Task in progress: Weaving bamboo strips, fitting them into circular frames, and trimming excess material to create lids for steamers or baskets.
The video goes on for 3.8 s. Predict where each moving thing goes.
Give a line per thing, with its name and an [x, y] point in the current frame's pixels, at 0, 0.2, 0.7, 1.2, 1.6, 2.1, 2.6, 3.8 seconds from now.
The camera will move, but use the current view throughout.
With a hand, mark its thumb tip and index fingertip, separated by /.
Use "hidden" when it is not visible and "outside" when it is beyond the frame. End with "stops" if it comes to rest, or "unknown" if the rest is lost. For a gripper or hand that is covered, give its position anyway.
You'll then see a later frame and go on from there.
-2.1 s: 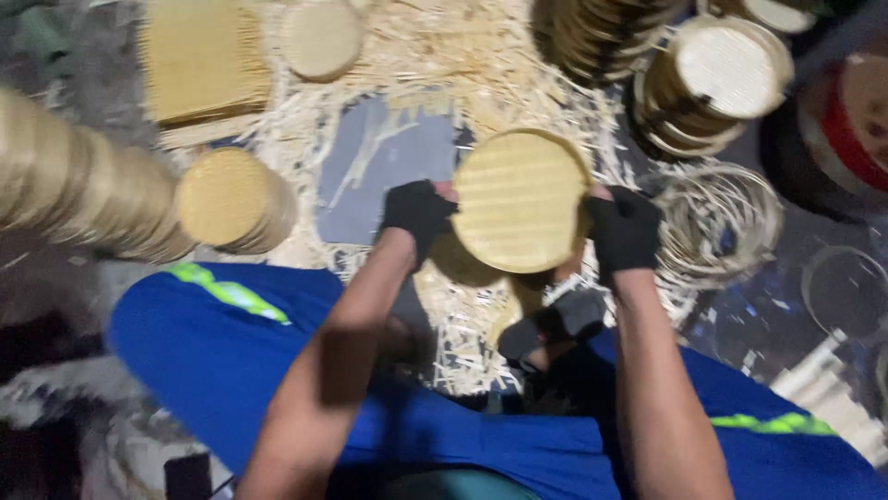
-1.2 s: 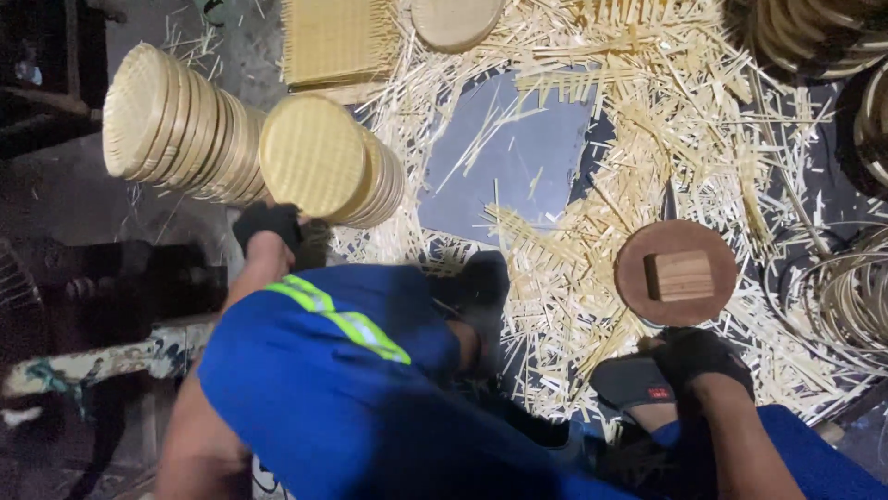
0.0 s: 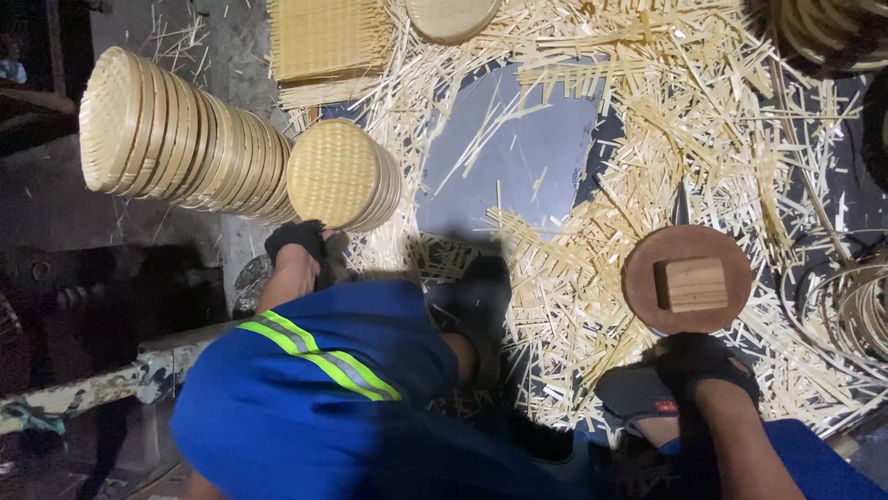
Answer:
round woven bamboo lid: [333, 174] [328, 173] [321, 175] [293, 156] stops
round wooden mold with block handle: [687, 281] [687, 281] [687, 281] [632, 283] [512, 199] [514, 205] hidden hidden
woven bamboo mat: [327, 33] [327, 33] [327, 33] [327, 33] outside outside [481, 120] [498, 182]
left hand: [330, 238]/[318, 229] [331, 237]/[319, 227] [291, 184]/[280, 194] [294, 71]/[309, 83] [275, 50]/[298, 70] [275, 42]/[265, 43] [401, 119]/[416, 123] [451, 204]/[451, 212]
right hand: [654, 356]/[663, 355] [649, 356]/[656, 356] [676, 335]/[710, 340] [613, 335]/[641, 334] [544, 227]/[543, 204] [564, 226]/[566, 233] [552, 168]/[559, 172] [567, 184]/[567, 192]

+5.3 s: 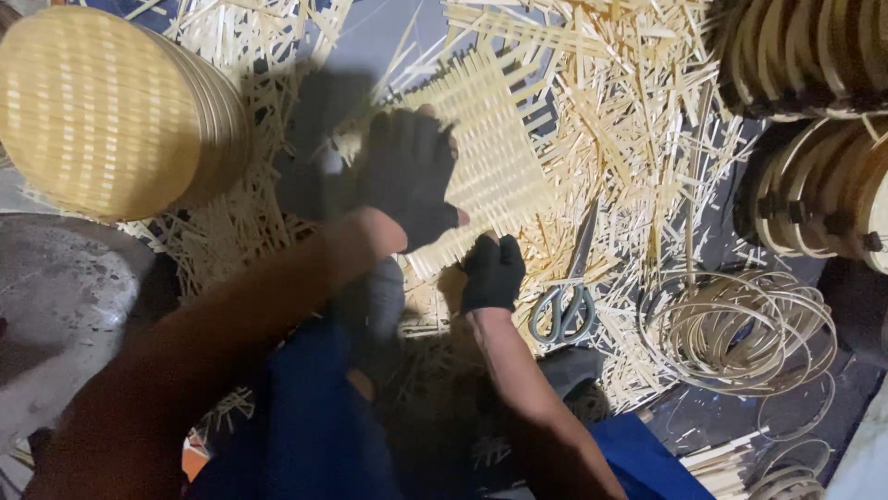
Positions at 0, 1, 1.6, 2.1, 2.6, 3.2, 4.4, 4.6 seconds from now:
woven bamboo mat: [455, 164] [451, 158] [452, 143] [441, 149] [459, 154] [476, 143] [454, 150] [454, 150]
thin bamboo hoop: hidden hidden hidden hidden hidden hidden [535, 257] [481, 159]
left hand: [466, 221]/[447, 142] [451, 250]/[455, 170] [448, 236]/[452, 164] [456, 210]/[461, 164] [466, 212]/[473, 161] [471, 194]/[487, 162] [510, 210]/[509, 198] [408, 155]/[416, 155]
right hand: [484, 240]/[484, 249] [452, 247]/[458, 193] [481, 238]/[495, 202] [472, 110]/[470, 74] [506, 136]/[510, 86] [733, 351]/[774, 374] [588, 196]/[579, 180] [588, 174]/[586, 156]

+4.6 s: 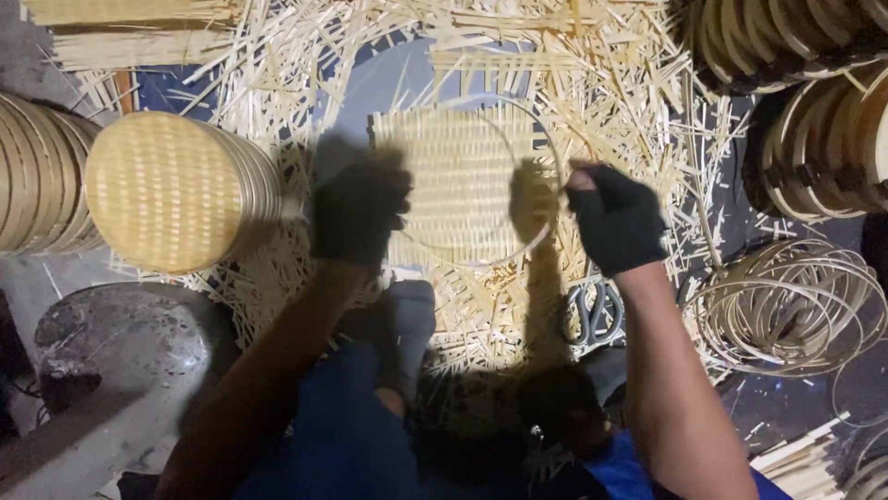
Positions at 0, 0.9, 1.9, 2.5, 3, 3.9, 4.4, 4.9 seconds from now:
thin bamboo hoop: [475, 181] [454, 182] [451, 176] [451, 183] [451, 183] [460, 185] [458, 172] [452, 174]
left hand: [410, 187]/[418, 187] [391, 194]/[382, 190] [390, 181]/[380, 170] [391, 186]/[384, 174] [381, 185]/[379, 176] [403, 188]/[404, 146] [412, 126]/[402, 140] [403, 133]/[388, 132]
right hand: [573, 178]/[569, 163] [514, 178]/[522, 182] [510, 180]/[514, 185] [514, 187]/[518, 187] [514, 190]/[517, 190] [524, 183]/[527, 170] [514, 133]/[510, 144] [522, 138]/[522, 147]

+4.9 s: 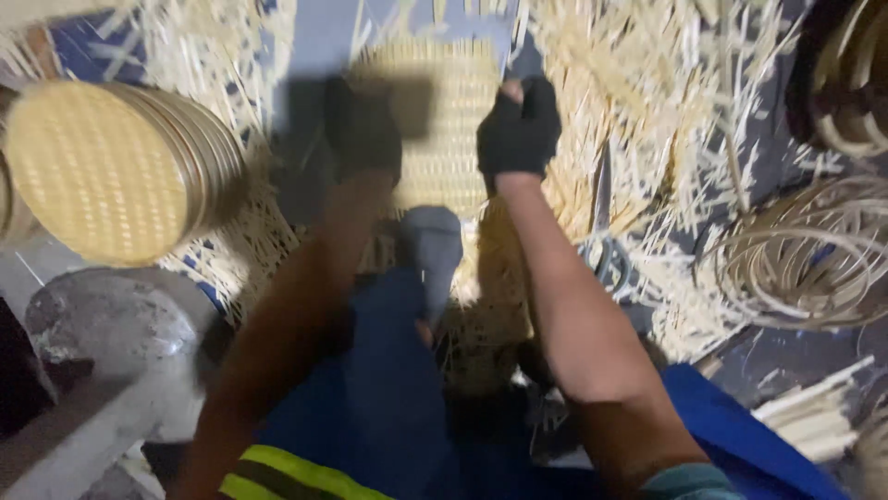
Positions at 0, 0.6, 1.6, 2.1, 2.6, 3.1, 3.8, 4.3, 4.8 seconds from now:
woven bamboo mat: [433, 128] [432, 145] [430, 141] [455, 113] [442, 149] [456, 151] [453, 135] [491, 171] [423, 25]
thin bamboo hoop: [433, 132] hidden hidden [455, 115] [441, 151] hidden hidden [491, 170] hidden
left hand: [376, 85]/[359, 85] [410, 84]/[407, 71] [415, 59]/[411, 65] [383, 99]/[358, 73] [389, 85]/[388, 80] [435, 51]/[429, 71] [411, 94]/[393, 87] [410, 77]/[419, 88] [372, 169]/[332, 111]
right hand: [510, 85]/[511, 96] [444, 71]/[447, 73] [445, 32]/[440, 55] [517, 20]/[507, 56] [476, 202]/[486, 214] [487, 50]/[478, 75] [494, 42]/[491, 76] [535, 106]/[504, 119] [411, 151]/[433, 76]

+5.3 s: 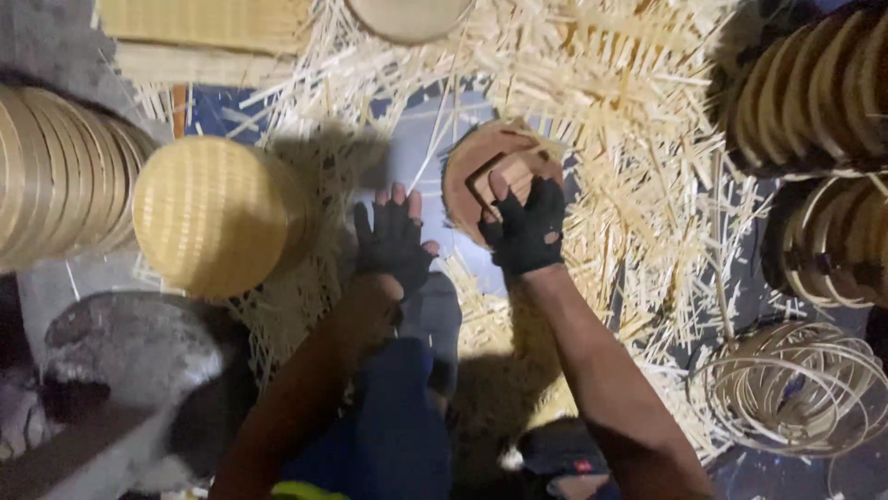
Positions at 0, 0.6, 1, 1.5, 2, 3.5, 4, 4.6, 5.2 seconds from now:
round wooden mold with block handle: [499, 181] [515, 201] [557, 292] [651, 494] [594, 438] [551, 387] [553, 396] [548, 406] [537, 407]
woven bamboo mat: [516, 128] [486, 218] [689, 362] [792, 421] [723, 341] [635, 293] [632, 299] [501, 358] [419, 478]
metal scissors: [603, 359] [603, 359] [603, 359] [603, 359] [640, 351] outside outside outside outside
left hand: [436, 247]/[413, 196] [436, 240]/[418, 187] [519, 255]/[478, 86] outside/[727, 420] [722, 457]/[688, 360] [564, 433]/[566, 371] [566, 441]/[570, 377] [559, 433]/[566, 372] [558, 436]/[567, 375]
right hand: [488, 216]/[497, 177] [519, 217]/[547, 179] [671, 365]/[723, 299] outside/[820, 431] [613, 384]/[617, 367] outside outside outside outside

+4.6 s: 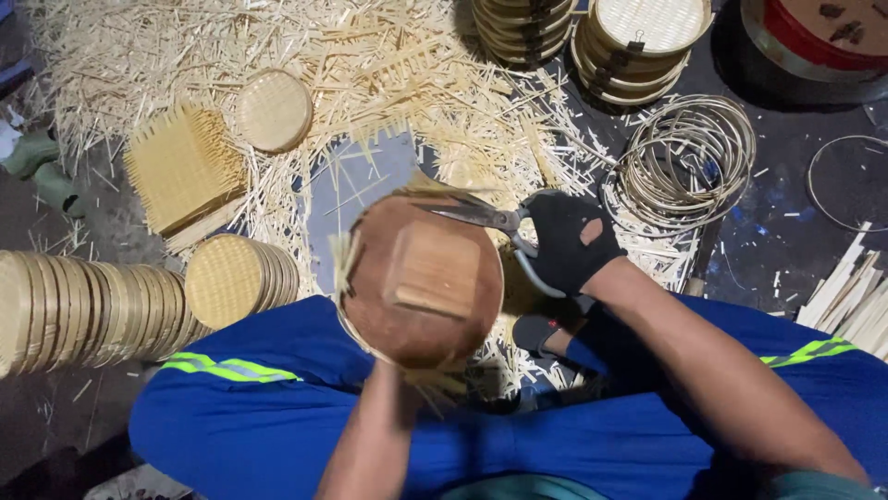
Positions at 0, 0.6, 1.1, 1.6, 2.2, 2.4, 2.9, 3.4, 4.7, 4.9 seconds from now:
round wooden mold with block handle: [420, 279] [409, 282] [408, 282] [411, 278] [384, 274] [398, 277] [401, 277] [388, 280] [400, 278] [421, 292]
woven bamboo mat: [344, 261] [356, 358] [327, 320] [327, 265] [337, 185] [350, 191] [398, 180] [432, 190] [405, 187] [419, 200]
metal scissors: [502, 221] [506, 226] [510, 224] [512, 220] [517, 219] [514, 223] [516, 224] [513, 226] [527, 221] [518, 222]
left hand: [423, 284]/[432, 259] [421, 285]/[431, 259] [423, 286]/[432, 260] [423, 287]/[433, 260] [423, 290]/[433, 261] [422, 291]/[433, 262] [421, 293]/[431, 263] [419, 297]/[431, 266] [419, 303]/[431, 272] [420, 304]/[432, 272]
right hand: [519, 236]/[529, 213] [520, 238]/[533, 230] [526, 238]/[537, 226] [529, 236]/[537, 220] [536, 236]/[549, 224] [535, 236]/[548, 220] [535, 234]/[541, 211] [536, 241]/[539, 231] [552, 236]/[557, 210] [541, 235]/[550, 218]

